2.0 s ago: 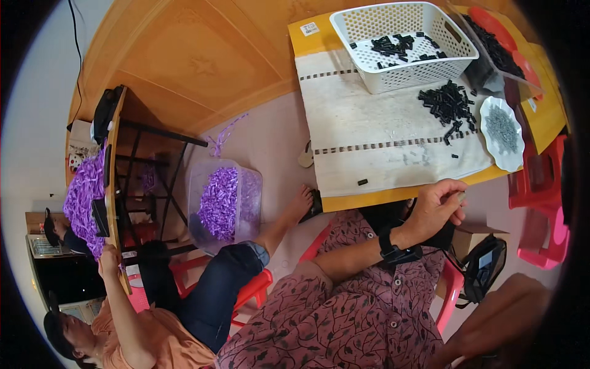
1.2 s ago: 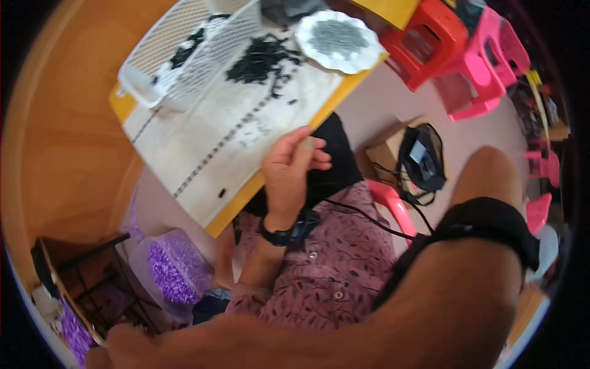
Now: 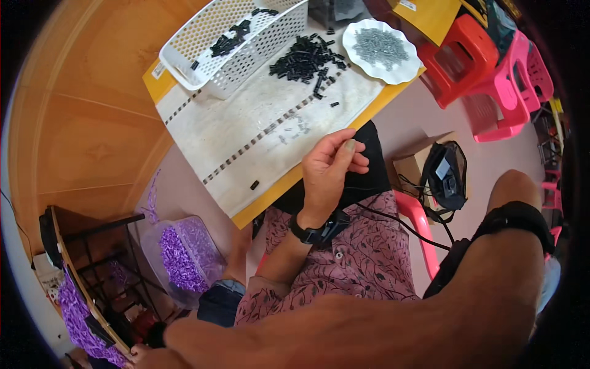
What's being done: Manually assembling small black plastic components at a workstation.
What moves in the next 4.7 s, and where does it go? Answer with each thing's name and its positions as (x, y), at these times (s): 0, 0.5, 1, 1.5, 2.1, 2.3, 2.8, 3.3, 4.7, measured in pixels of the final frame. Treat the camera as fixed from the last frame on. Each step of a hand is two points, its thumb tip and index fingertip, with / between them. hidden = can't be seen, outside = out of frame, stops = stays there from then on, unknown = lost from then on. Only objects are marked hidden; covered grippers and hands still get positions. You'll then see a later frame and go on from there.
left hand: (350, 145)/(353, 132) (352, 143)/(354, 132) (348, 143)/(353, 131) (293, 127)/(296, 116) (266, 126)/(268, 116) (264, 126)/(265, 118) (268, 127)/(271, 119) (280, 126)/(283, 119) (318, 133)/(323, 130)
right hand: (260, 311)/(285, 301) (250, 298)/(286, 294) (294, 337)/(313, 329) (356, 156)/(356, 156) (334, 138)/(334, 136) (325, 136)/(323, 133) (302, 141)/(301, 135) (312, 133)/(309, 125) (324, 101)/(325, 95)

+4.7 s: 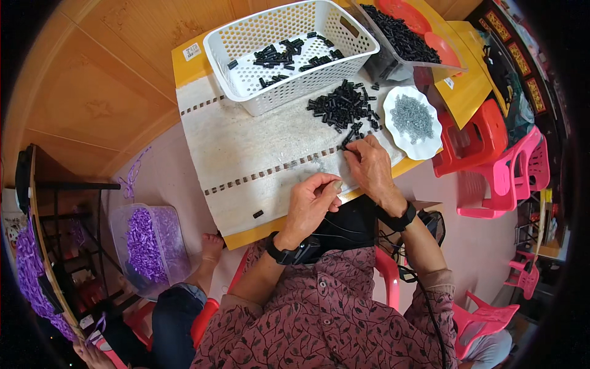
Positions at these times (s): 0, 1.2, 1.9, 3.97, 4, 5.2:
short black plastic cap: (356, 161) (356, 161) (356, 161) (356, 161) (356, 161) (365, 170)
black plastic tube: (345, 148) (338, 182) (346, 186) hidden hidden (346, 186)
left hand: (336, 185)/(340, 182) (331, 182)/(342, 174) (343, 192)/(348, 178) (356, 205)/(360, 199) (355, 203)/(359, 198) (341, 190)/(347, 180)
right hand: (349, 154)/(352, 149) (363, 190)/(356, 180) (369, 196)/(364, 189) (361, 213)/(366, 209) (361, 211)/(365, 207) (371, 173)/(369, 167)

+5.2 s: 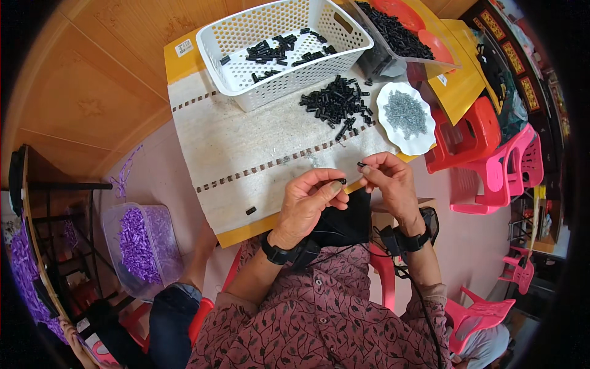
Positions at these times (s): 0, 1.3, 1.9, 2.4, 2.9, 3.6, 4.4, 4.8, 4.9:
short black plastic cap: (360, 165) (365, 197) (365, 199) (364, 199) (364, 200) stops
black plastic tube: (341, 182) (355, 193) (356, 194) (356, 196) (357, 198) stops
left hand: (336, 186)/(342, 175) (348, 197)/(355, 187) (348, 199)/(356, 188) (351, 200)/(357, 190) (352, 202)/(358, 192) stops
right hand: (366, 168)/(364, 163) (371, 203)/(369, 194) (373, 203)/(371, 194) (370, 202)/(370, 193) (370, 204)/(372, 199) (373, 202)/(375, 195) (373, 206)/(375, 199) stops

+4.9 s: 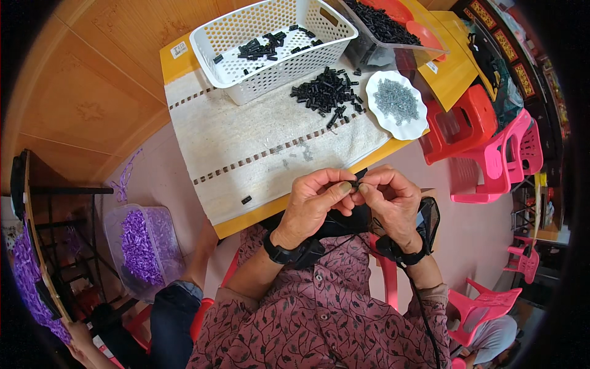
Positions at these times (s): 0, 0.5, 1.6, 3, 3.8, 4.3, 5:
short black plastic cap: (358, 184) (357, 187) (359, 187) (360, 195) stops
black plastic tube: (352, 184) (354, 187) (353, 186) (357, 195) stops
left hand: (345, 186)/(353, 177) (348, 189)/(354, 181) (344, 186)/(354, 180) (350, 194)/(357, 189) stops
right hand: (365, 188)/(366, 181) (365, 191)/(368, 186) (369, 186)/(364, 182) (369, 195)/(370, 187) (368, 195)/(366, 195) stops

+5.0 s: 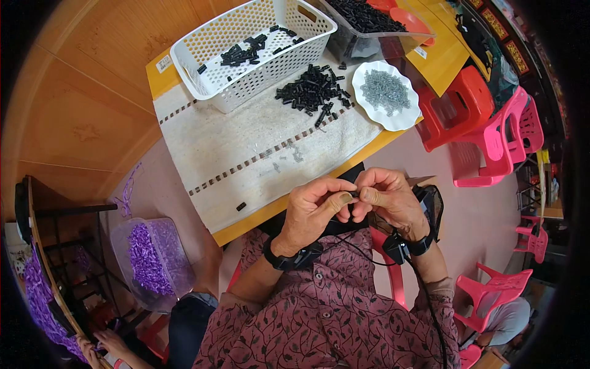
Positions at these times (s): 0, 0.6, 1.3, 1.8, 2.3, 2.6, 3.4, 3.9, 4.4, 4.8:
short black plastic cap: (357, 195) (358, 188) (368, 193) (371, 196) (374, 199) (374, 201) (341, 182) (321, 163) (298, 142) (302, 160)
black plastic tube: (353, 195) (355, 189) (362, 192) (366, 196) (368, 200) (370, 201) (337, 182) (315, 164) (290, 143) (293, 160)
left hand: (345, 196)/(351, 187) (350, 193)/(356, 184) (355, 196)/(362, 181) (359, 199)/(365, 187) (358, 200)/(365, 193) (361, 202)/(367, 193) (332, 183)/(338, 176) (318, 170)/(325, 165) (280, 158)/(281, 140) (286, 163)/(295, 155)
right hand: (363, 191)/(360, 191) (367, 181)/(363, 185) (381, 194)/(373, 191) (382, 195)/(375, 194) (390, 195)/(375, 197) (387, 201)/(376, 197) (350, 182)/(345, 180) (319, 94)/(318, 93) (305, 141)/(304, 140) (310, 156)/(307, 157)

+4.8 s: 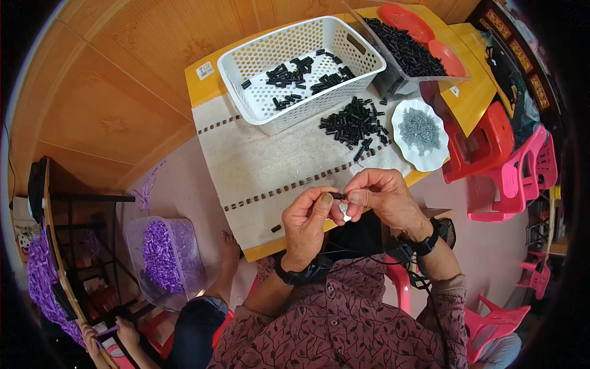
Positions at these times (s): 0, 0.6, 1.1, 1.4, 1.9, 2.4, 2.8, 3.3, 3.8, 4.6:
black plastic tube: (358, 155) (358, 155) (358, 155) (358, 155) (358, 155) (358, 155) (358, 161) (371, 156) (364, 158) (355, 199)
left hand: (328, 198)/(336, 191) (333, 201)/(339, 195) (335, 199)/(342, 194) (338, 198)/(345, 193) (334, 192)/(341, 189) (334, 193)/(340, 191) (334, 195)/(341, 193) (338, 195)/(343, 193) (329, 189)/(336, 188) (345, 198)/(349, 192)
right hand: (352, 195)/(348, 195) (356, 201)/(350, 196) (356, 196)/(350, 192) (351, 116)/(347, 114) (371, 142)/(371, 146) (368, 163)/(363, 150) (366, 164)/(368, 158) (377, 163)/(377, 159) (373, 162)/(370, 153) (358, 203)/(363, 187)

